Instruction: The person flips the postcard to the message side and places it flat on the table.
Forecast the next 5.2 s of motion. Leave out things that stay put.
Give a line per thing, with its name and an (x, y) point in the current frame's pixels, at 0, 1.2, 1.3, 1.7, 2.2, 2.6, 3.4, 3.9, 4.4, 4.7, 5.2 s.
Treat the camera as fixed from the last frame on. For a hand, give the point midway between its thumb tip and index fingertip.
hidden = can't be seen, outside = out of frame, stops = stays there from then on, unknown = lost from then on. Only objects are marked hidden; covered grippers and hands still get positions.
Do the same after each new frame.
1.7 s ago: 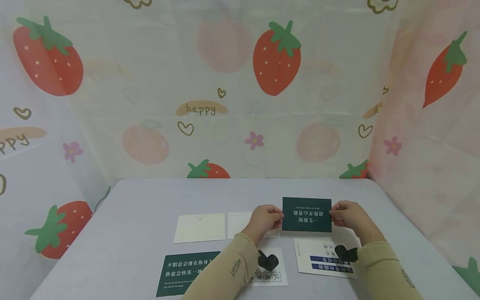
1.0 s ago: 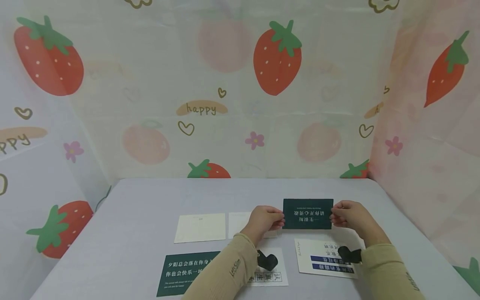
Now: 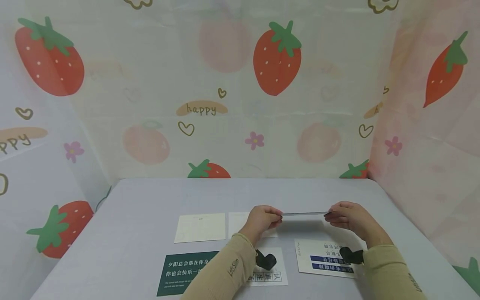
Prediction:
dark green postcard with white back: (305, 213) (302, 215) (302, 215) (301, 215) (300, 215) (302, 216) (304, 221) stops
right hand: (320, 206) (318, 210) (317, 210) (316, 210) (315, 211) (316, 212) (317, 216) stops

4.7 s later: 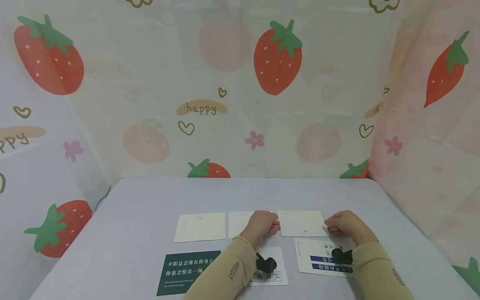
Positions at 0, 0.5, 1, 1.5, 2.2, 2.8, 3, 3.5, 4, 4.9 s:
left hand: (271, 212) (272, 212) (274, 220) (280, 227) (283, 232) (286, 234) (285, 234) (285, 234) (285, 235) (289, 235)
right hand: (318, 219) (319, 216) (325, 220) (335, 226) (340, 232) (339, 233) (339, 233) (338, 233) (335, 233) (331, 232)

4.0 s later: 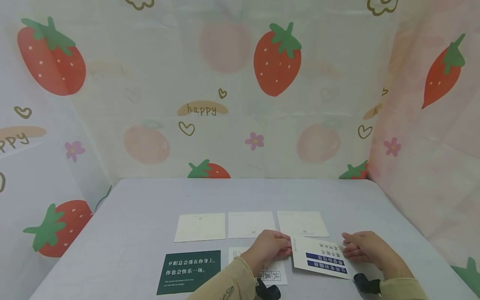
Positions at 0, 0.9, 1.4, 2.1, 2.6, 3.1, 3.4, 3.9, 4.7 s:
white postcard with blue stripes: (319, 257) (319, 255) (315, 248) (314, 239) (313, 234) (312, 232) (312, 230) stops
left hand: (285, 235) (288, 235) (285, 232) (283, 229) (283, 227) stops
right hand: (334, 233) (330, 232) (330, 237) (329, 232) (328, 227) stops

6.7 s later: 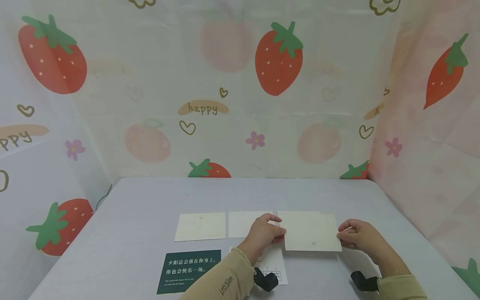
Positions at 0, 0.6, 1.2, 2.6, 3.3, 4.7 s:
white postcard with blue stripes: (311, 232) (313, 233) (311, 238) (314, 250) (316, 255) (319, 260)
left hand: (278, 220) (279, 222) (278, 226) (279, 235) (281, 238) (283, 243)
right hand: (328, 229) (328, 227) (327, 231) (331, 241) (332, 245) (333, 248)

